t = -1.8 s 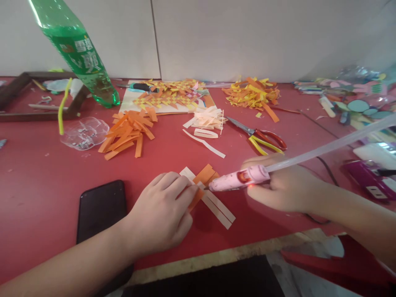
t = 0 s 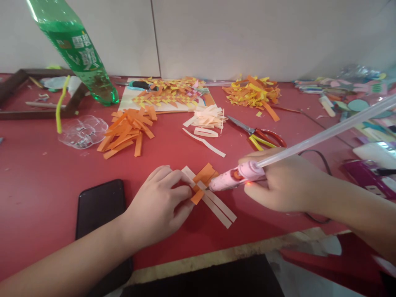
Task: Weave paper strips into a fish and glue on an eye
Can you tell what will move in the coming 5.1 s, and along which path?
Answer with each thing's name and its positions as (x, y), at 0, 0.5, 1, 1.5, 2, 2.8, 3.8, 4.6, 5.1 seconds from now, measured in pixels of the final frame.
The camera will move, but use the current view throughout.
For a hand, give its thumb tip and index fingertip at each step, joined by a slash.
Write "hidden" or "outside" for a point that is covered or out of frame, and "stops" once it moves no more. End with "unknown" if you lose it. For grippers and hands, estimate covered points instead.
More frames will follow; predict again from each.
pink hot glue gun: (237, 176) (233, 180) (232, 175) (249, 151) (259, 137) (252, 138) stops
left hand: (189, 197)/(189, 202) (185, 198)/(197, 195) (185, 202)/(199, 195) (185, 206)/(197, 197) (187, 205)/(194, 201) (189, 201)/(191, 204) (190, 210)/(206, 191) (193, 219)/(206, 190) (194, 217)/(206, 189)

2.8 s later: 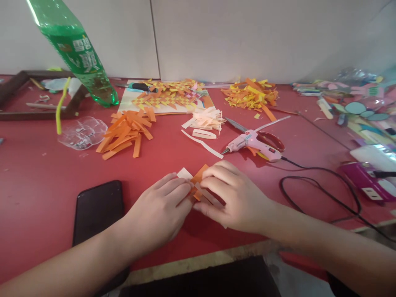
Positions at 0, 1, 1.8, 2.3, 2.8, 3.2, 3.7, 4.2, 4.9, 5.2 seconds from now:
left hand: (186, 202)/(188, 205) (187, 211)/(203, 193) (190, 220)/(204, 191) (192, 218)/(203, 191) (192, 216)/(203, 192) (194, 220)/(202, 195) (195, 217)/(204, 194) (193, 217)/(203, 194) (195, 219)/(197, 201) (193, 218)/(195, 202)
right hand: (196, 206)/(206, 198) (213, 178)/(213, 182) (211, 175)/(214, 180) (213, 175)/(217, 177) (229, 162)/(232, 160) (223, 168)/(226, 168) (208, 176)/(208, 171) (209, 177)/(207, 175) (212, 189)/(207, 176) (217, 188)/(207, 182)

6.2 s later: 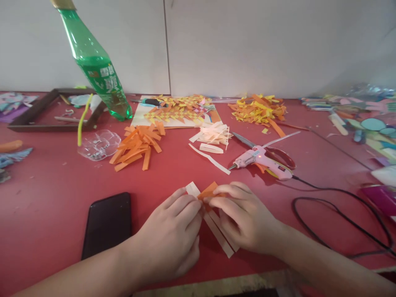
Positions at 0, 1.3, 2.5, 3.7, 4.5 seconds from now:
long cream paper strip: (209, 158) (216, 204) (222, 212) stops
left hand: (197, 235)/(202, 218) (198, 229)/(206, 213) (198, 230)/(205, 212) (202, 222)/(203, 214) (203, 222)/(204, 211)
right hand: (222, 208)/(210, 203) (222, 203)/(211, 207) (218, 201)/(203, 193) (215, 200)/(202, 193) (216, 201)/(204, 189)

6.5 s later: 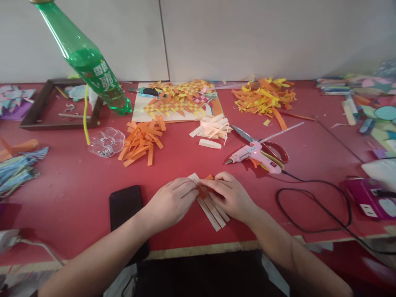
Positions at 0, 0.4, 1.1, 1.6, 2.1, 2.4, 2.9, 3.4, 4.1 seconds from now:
pink hot glue gun: (254, 153) (254, 153) (254, 153) (254, 153) (255, 152) (253, 151) (255, 166) (238, 187) (233, 188)
left hand: (192, 195)/(199, 192) (190, 192)/(195, 189) (197, 195)/(202, 184) (196, 195)/(200, 189) stops
right hand: (211, 189)/(200, 181) (211, 189)/(201, 179) (211, 190)/(203, 172) (210, 190)/(203, 172) (265, 163)/(264, 155) (259, 159)/(257, 152) (259, 173)/(262, 170) (248, 195)/(241, 199) (243, 194)/(239, 199)

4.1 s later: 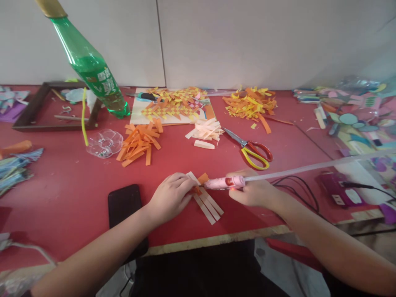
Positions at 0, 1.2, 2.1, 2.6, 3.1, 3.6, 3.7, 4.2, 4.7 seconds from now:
pink hot glue gun: (226, 183) (223, 170) (240, 151) stops
right hand: (235, 188)/(231, 193) (233, 173)/(227, 178) (199, 195)/(207, 176) (206, 184)/(205, 174) (208, 183)/(207, 169) (209, 182)/(206, 170) (209, 183)/(205, 173) (213, 192)/(201, 186) (215, 184)/(203, 182)

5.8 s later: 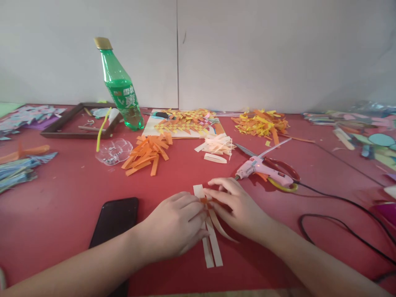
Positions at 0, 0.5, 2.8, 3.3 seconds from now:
pink hot glue gun: (257, 166) (257, 166) (238, 189) (237, 188)
left hand: (208, 231)/(205, 218) (206, 228)/(208, 212) (203, 233)/(220, 223) (201, 230)/(219, 224)
right hand: (214, 200)/(204, 192) (228, 208)/(212, 189) (254, 190)/(254, 190) (254, 189)/(250, 194)

